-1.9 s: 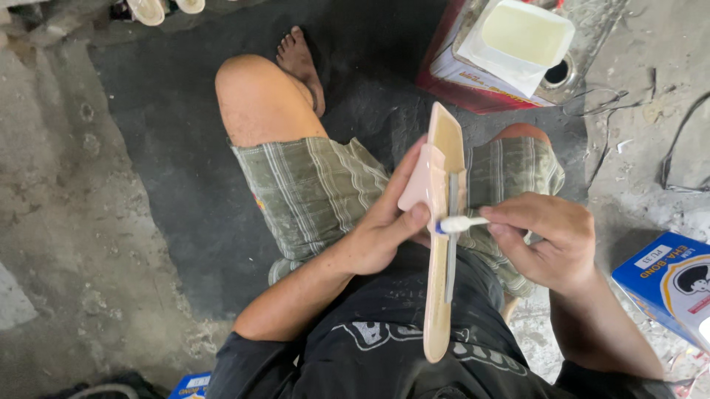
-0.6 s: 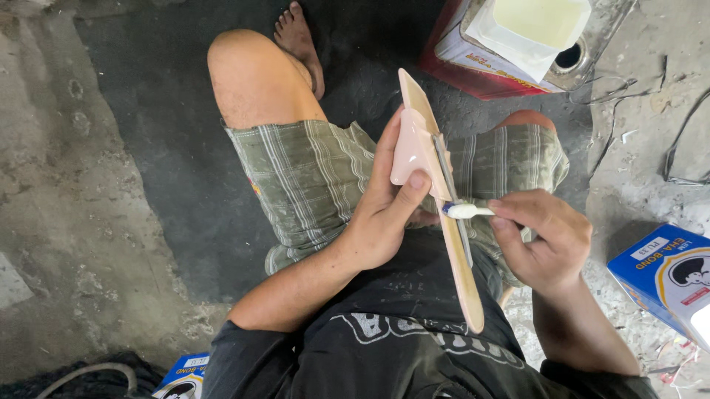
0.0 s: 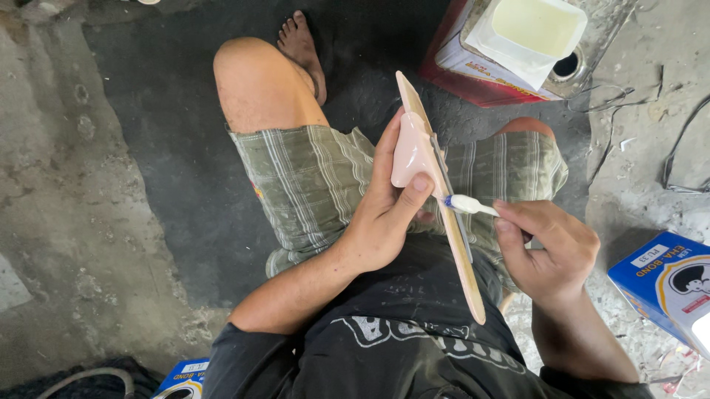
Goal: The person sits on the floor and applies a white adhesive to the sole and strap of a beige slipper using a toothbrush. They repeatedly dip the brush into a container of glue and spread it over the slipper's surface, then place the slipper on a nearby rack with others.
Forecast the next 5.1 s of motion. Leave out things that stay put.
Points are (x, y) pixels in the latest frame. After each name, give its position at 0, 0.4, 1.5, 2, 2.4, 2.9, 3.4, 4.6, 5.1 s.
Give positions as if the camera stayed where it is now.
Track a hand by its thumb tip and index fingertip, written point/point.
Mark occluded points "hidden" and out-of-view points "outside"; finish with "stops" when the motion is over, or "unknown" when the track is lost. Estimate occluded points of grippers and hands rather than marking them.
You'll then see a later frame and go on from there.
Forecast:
white and blue toothbrush: (490, 211) (487, 222) (522, 296) (604, 114) (554, 52) (506, 184) (476, 214) (500, 170) (508, 179)
beige slipper with wide strap: (437, 191) (432, 189) (431, 154) (470, 129) (421, 135) (429, 183) (432, 184) (465, 186) (474, 199)
left hand: (425, 179)/(400, 116) (419, 176)/(393, 114) (402, 131)/(382, 89) (444, 175)/(421, 94) (439, 191)/(403, 118) (428, 188)/(412, 183) (433, 184)/(426, 197) (462, 245)/(461, 161) (471, 267)/(470, 155)
right hand: (501, 215)/(504, 207) (494, 223)/(500, 215) (488, 262)/(516, 243) (583, 131)/(580, 123) (571, 55)/(566, 43) (516, 191)/(515, 174) (481, 218)/(481, 208) (506, 185)/(512, 169) (512, 189)/(518, 176)

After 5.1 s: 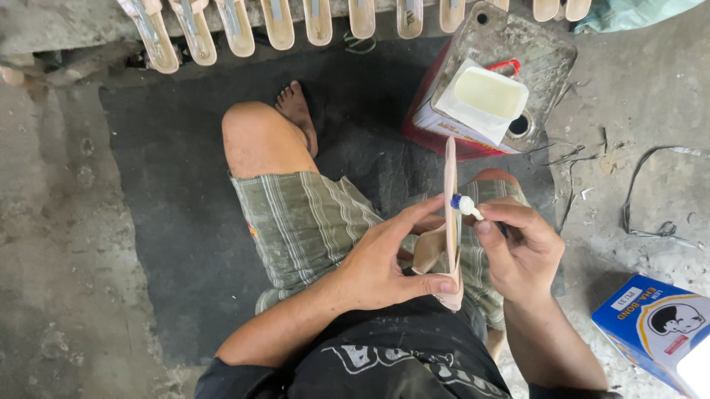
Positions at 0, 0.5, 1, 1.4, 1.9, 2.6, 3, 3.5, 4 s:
white and blue toothbrush: (478, 215) (479, 239) (480, 232) (464, 249) (459, 262) (457, 269) (460, 247) (432, 254) (478, 152)
beige slipper with wide strap: (449, 231) (443, 228) (445, 225) (444, 223) (435, 214) (427, 201) (408, 196) (382, 191) (383, 225)
left hand: (450, 292)/(443, 193) (436, 276)/(427, 182) (422, 244)/(438, 190) (421, 233)/(436, 184) (408, 219)/(423, 177) (398, 206)/(413, 168) (374, 203)/(401, 173) (343, 190)/(400, 187) (398, 264)/(404, 181)
right hand: (483, 223)/(487, 212) (482, 243)/(485, 235) (486, 235)/(491, 228) (472, 249)/(477, 242) (462, 260)/(467, 256) (467, 267)/(473, 263) (468, 255)/(470, 248) (458, 251)/(463, 247) (480, 201)/(436, 180)

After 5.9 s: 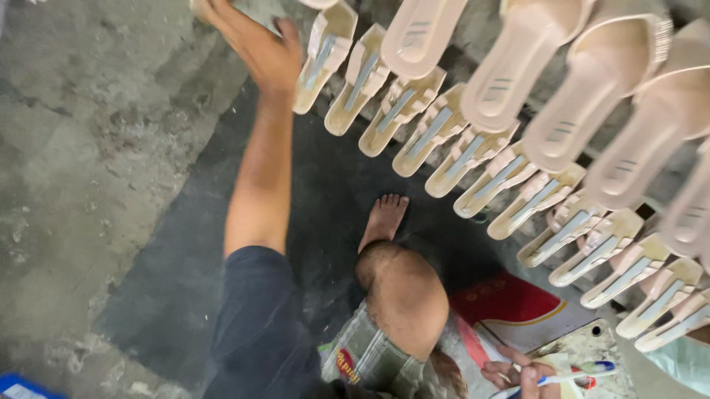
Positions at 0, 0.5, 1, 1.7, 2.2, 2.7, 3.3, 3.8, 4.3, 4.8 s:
white and blue toothbrush: (560, 378) outside outside outside outside outside outside stops
beige slipper with thin cut-out straps: (201, 9) (281, 15) (541, 393) (461, 397) outside (483, 382) (500, 336) stops
left hand: (287, 16)/outside (304, 96)/(288, 62) (507, 395)/(531, 347) outside/(480, 353) outside/(471, 357) outside/(480, 343) (502, 370)/(499, 299) (510, 369)/(500, 297) stops
right hand: (533, 369)/(532, 367) (504, 385)/(502, 378) outside outside outside outside outside stops

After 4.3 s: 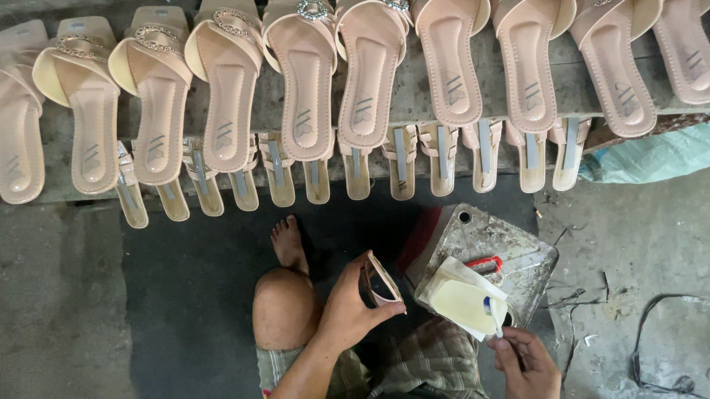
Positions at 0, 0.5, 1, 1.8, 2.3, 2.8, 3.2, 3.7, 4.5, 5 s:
white and blue toothbrush: (497, 328) (496, 327) (496, 328) (495, 329) (495, 331) (501, 341) (494, 310) outside outside outside
beige slipper with thin cut-out straps: (383, 284) (381, 283) (380, 283) (380, 283) (372, 281) (357, 315) (370, 376) (396, 386) (409, 397) outside
left hand: (402, 308)/(369, 251) (402, 308)/(367, 252) (401, 308)/(367, 252) (400, 307)/(368, 252) (393, 305)/(357, 251) (376, 351)/(335, 292) outside/(345, 345) outside outside outside
right hand: (503, 342)/(505, 332) (502, 341)/(503, 332) (501, 341)/(502, 332) (501, 342)/(501, 333) (498, 341)/(500, 332) (506, 351)/(507, 341) (498, 315)/(500, 309) outside/(492, 390) outside outside

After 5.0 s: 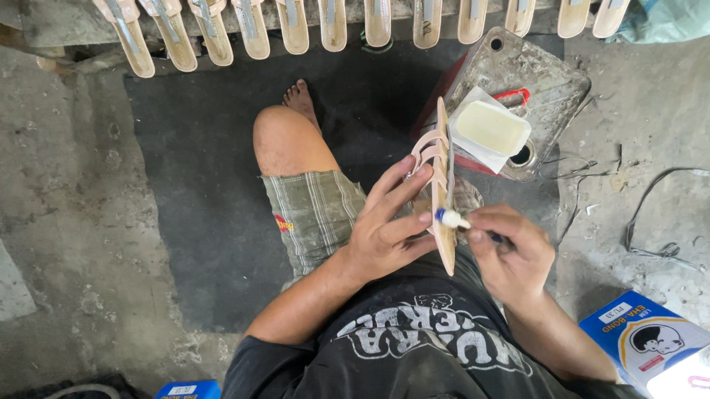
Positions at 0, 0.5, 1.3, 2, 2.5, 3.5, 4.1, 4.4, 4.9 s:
white and blue toothbrush: (475, 227) (478, 233) (493, 232) (505, 240) (524, 139) (484, 197) (483, 211) (484, 207) (477, 216)
beige slipper with thin cut-out straps: (442, 186) (450, 211) (462, 234) (471, 263) (398, 229) (444, 251) stops
left hand: (447, 239)/(427, 210) (451, 263)/(431, 205) (454, 292)/(447, 186) (451, 297)/(459, 194) (352, 169)/(400, 165) (423, 204)/(438, 157) (419, 205)/(433, 156) (419, 203)/(433, 155) (412, 203)/(440, 163)
right hand: (473, 226)/(477, 218) (479, 235)/(485, 228) (494, 231)/(503, 224) (513, 233)/(515, 226) (530, 149)/(531, 139) (484, 203)/(490, 195) (488, 212)/(492, 205) (488, 209)/(495, 203) (484, 213)/(484, 202)

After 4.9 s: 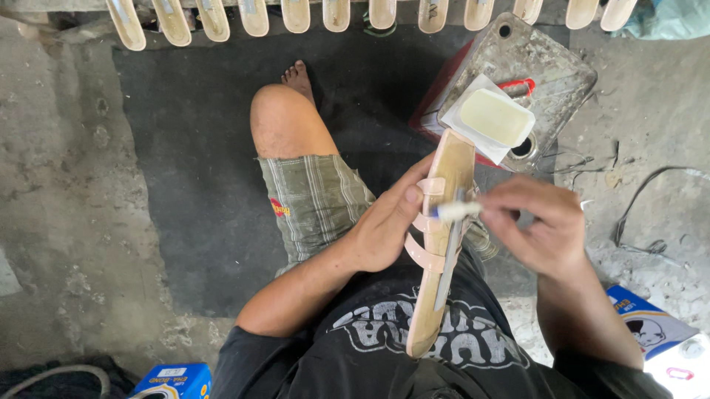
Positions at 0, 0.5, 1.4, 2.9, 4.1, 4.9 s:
white and blue toothbrush: (479, 207) (462, 204) (536, 162) (479, 232) (482, 248) (482, 238)
beige slipper with thin cut-out straps: (440, 242) (415, 248) (410, 220) (436, 246) (429, 217) (424, 208)
left hand: (417, 191)/(445, 151) (374, 189)/(410, 185) (385, 179)/(396, 148) (423, 216)/(431, 161) (429, 234)/(399, 143) (426, 227)/(385, 137)
right hand: (486, 204)/(487, 193) (465, 213)/(466, 208) (538, 165)/(539, 159) (482, 233)/(483, 223) (484, 246)/(491, 237) (488, 241)/(493, 232)

